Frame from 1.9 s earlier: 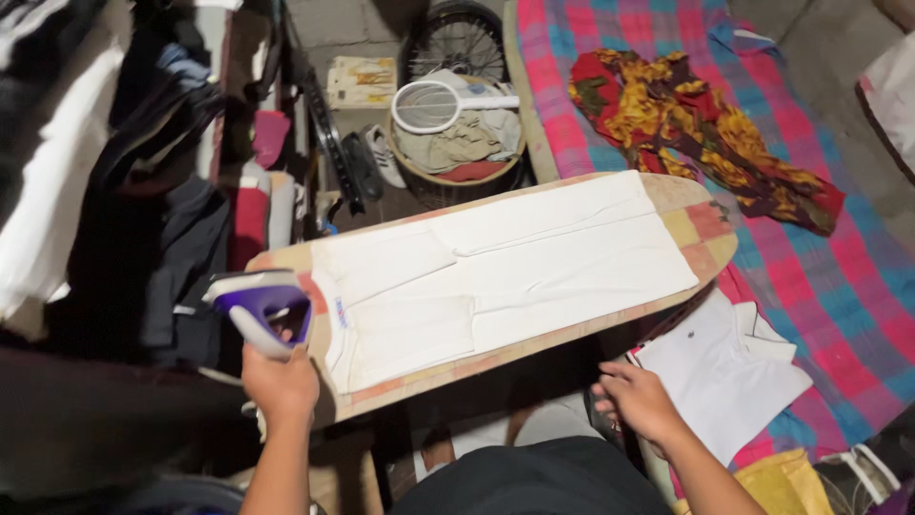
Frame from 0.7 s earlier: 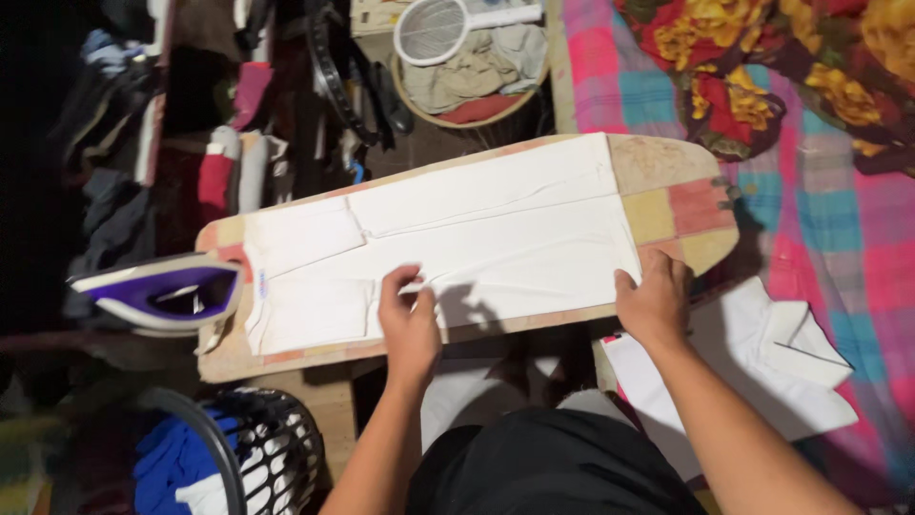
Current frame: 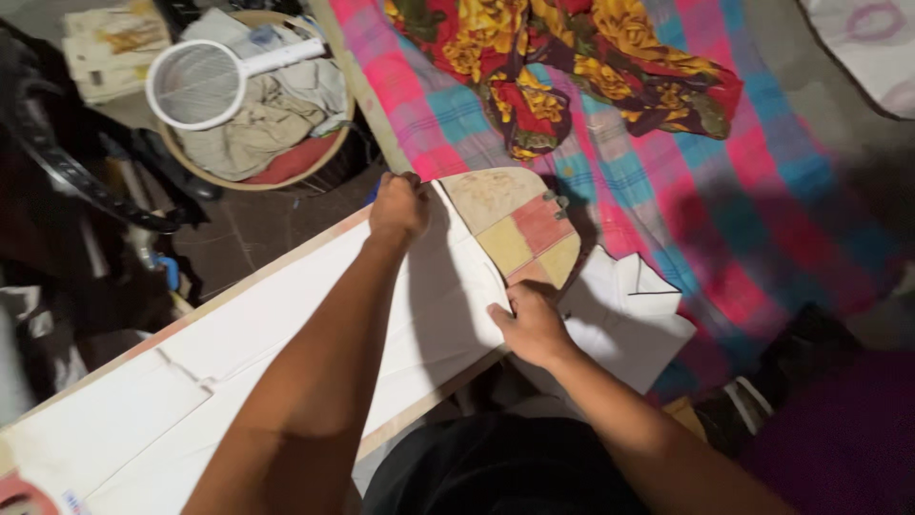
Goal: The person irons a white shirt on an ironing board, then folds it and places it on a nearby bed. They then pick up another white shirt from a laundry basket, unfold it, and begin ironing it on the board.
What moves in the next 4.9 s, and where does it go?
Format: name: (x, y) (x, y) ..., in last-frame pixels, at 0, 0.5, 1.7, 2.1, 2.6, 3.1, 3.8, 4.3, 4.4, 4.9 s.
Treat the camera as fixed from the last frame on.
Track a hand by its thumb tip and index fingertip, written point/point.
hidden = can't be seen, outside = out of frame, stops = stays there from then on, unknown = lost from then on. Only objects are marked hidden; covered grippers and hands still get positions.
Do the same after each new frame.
white T-shirt: (250, 358) (240, 350) (378, 339) (314, 394) (232, 452) (210, 419) (213, 414) (221, 446) stops
left hand: (423, 196)/(419, 184) (428, 189)/(422, 184) (397, 140)/(403, 133) (320, 208)/(327, 186) (163, 324)/(164, 302) (95, 391)/(109, 377) (115, 376)/(116, 372) (101, 438)/(105, 424) (148, 474)/(154, 458) outside/(225, 491)
right hand: (491, 310)/(505, 308) (490, 310)/(498, 301) (494, 319)/(504, 295) (393, 398)/(401, 357) outside/(224, 502) outside outside (307, 501)/(303, 463) (342, 484)/(333, 436) (442, 476)/(413, 422)

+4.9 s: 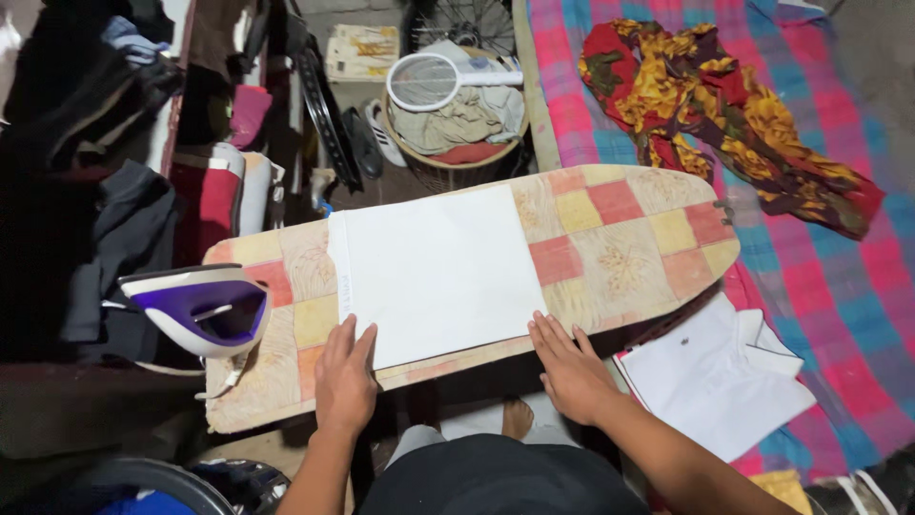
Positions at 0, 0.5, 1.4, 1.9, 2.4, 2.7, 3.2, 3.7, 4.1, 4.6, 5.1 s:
purple and white iron: (200, 308) (200, 308) (200, 308) (200, 308) (189, 290) (275, 316) (448, 287) (517, 299) (479, 301) (513, 297) (462, 230)
left hand: (358, 366)/(371, 327) (407, 370)/(408, 328) (276, 378)/(247, 364) (249, 326)/(203, 332) (190, 287)/(194, 299) (272, 304)/(285, 323) (422, 272)/(430, 289) (430, 312)/(429, 279) (435, 319)/(438, 274) (438, 290)/(436, 270) (411, 251)/(404, 224)
right hand: (546, 377)/(534, 322) (475, 360)/(448, 316) (482, 384)/(459, 340) (479, 391)/(477, 341) (481, 387)/(490, 342) (355, 395)/(361, 342) (442, 301)/(457, 263) (522, 297)/(535, 277) (480, 302)/(490, 278) (522, 302)/(522, 276) (475, 221)/(471, 205)

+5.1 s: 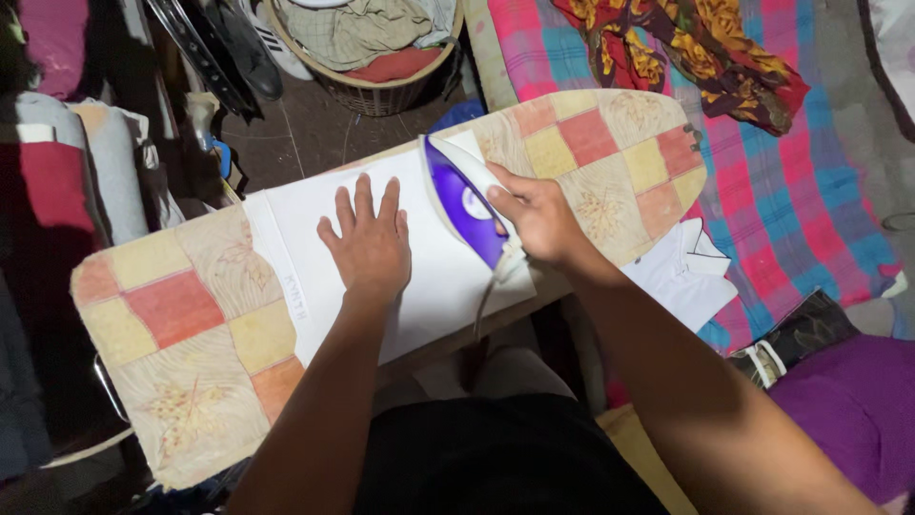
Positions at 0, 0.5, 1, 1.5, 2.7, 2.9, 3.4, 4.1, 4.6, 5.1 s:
purple and white iron: (469, 200) (517, 198) (569, 237) (378, 255) (402, 187) (360, 219) (443, 246) (400, 385) (524, 400) (527, 367)
left hand: (401, 219)/(392, 183) (410, 221)/(404, 187) (406, 229)/(402, 196) (310, 232)/(300, 196) (321, 223)/(307, 185) (318, 221)/(306, 182) (310, 259)/(299, 230) (348, 367)/(336, 328) (346, 373)/(338, 335) (359, 352)/(359, 322)
right hand: (487, 193)/(480, 169) (533, 194)/(522, 170) (569, 208)/(564, 187) (383, 247)/(384, 214) (418, 170)/(419, 149) (373, 197)/(374, 177) (464, 239)/(465, 213) (403, 382)/(412, 343) (514, 382)/(518, 348) (533, 351)/(532, 330)

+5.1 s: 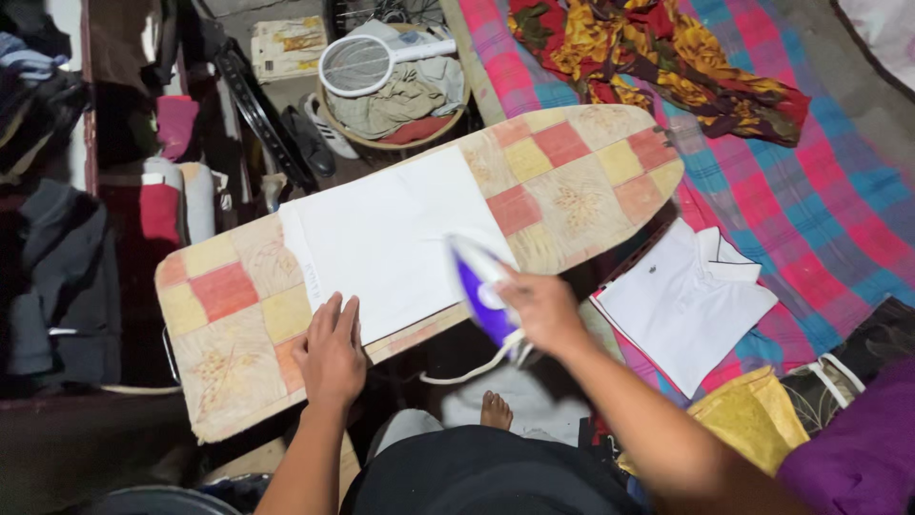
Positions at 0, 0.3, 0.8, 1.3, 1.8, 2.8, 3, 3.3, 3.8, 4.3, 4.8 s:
purple and white iron: (489, 293) (493, 271) (486, 269) (521, 261) (539, 252) (520, 178) (525, 179) (428, 202) (401, 224) stops
left hand: (356, 325)/(353, 301) (355, 315)/(353, 290) (437, 292)/(424, 239) (441, 293)/(433, 241) (444, 289)/(436, 234) (435, 229)/(426, 201) (439, 218)/(427, 190) (237, 39)/(229, 27) outside outside outside
right hand: (497, 288)/(499, 279) (502, 269)/(504, 249) (495, 272)/(500, 254) (534, 251)/(532, 239) (555, 235)/(554, 227) (526, 161)/(521, 149) (527, 162)/(519, 153) (429, 190)/(429, 176) (399, 211)/(403, 198) stops

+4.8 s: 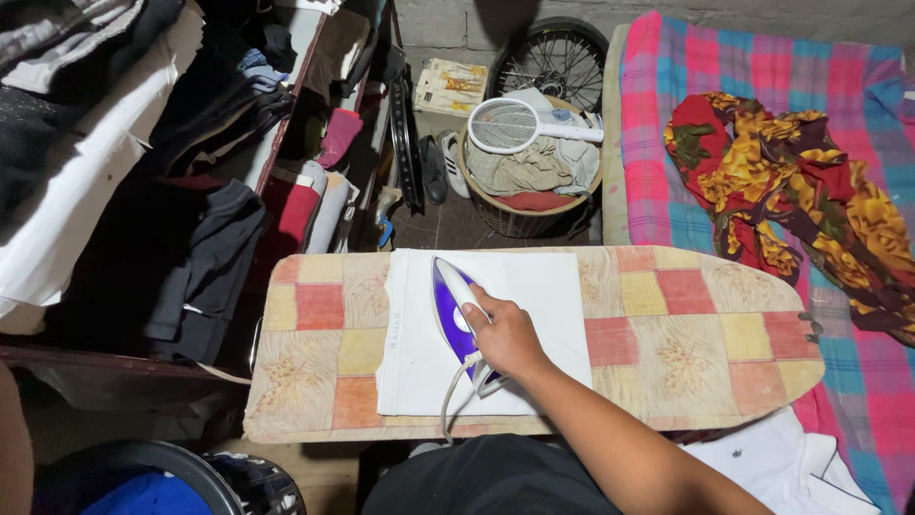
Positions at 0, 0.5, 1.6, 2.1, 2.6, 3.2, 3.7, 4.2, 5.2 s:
purple and white iron: (462, 318) (459, 312) (389, 297) (338, 308) (314, 257) (292, 272) (295, 281) (301, 267) (301, 267)
left hand: (51, 199)/(150, 198) (91, 248)/(182, 255) (237, 332)/(305, 305) (310, 302)/(339, 326) (337, 294)/(329, 263) (329, 312)/(305, 291) (320, 330)/(289, 306) (442, 323)/(447, 313) (497, 311)/(485, 317)
right hand: (464, 307)/(474, 289) (466, 303)/(474, 288) (416, 272)/(405, 266) (359, 308)/(356, 286) (332, 316)/(335, 273) (360, 357)/(383, 348) (379, 366)/(401, 353) (430, 365)/(437, 360) (471, 380)/(461, 373)

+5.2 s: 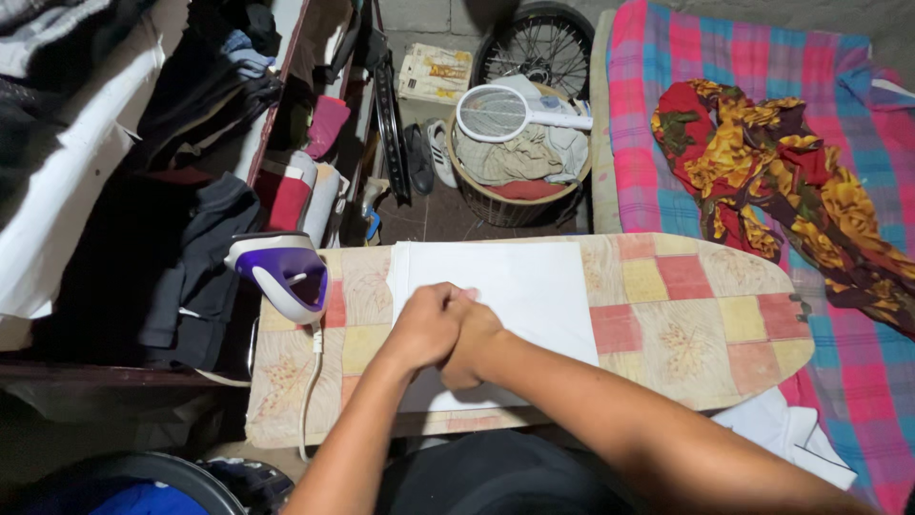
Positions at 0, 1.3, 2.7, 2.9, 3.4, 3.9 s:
white T-shirt: (497, 315) (497, 315) (492, 302) (537, 305) outside outside
left hand: (483, 299)/(471, 305) (522, 206)/(506, 250) (552, 213)/(552, 208) (589, 206)/(586, 204) (806, 296)/(800, 295) (716, 442)/(711, 443)
right hand: (459, 369)/(449, 362) (591, 372)/(591, 368) (576, 368)/(578, 370) (620, 382)/(622, 382) outside outside

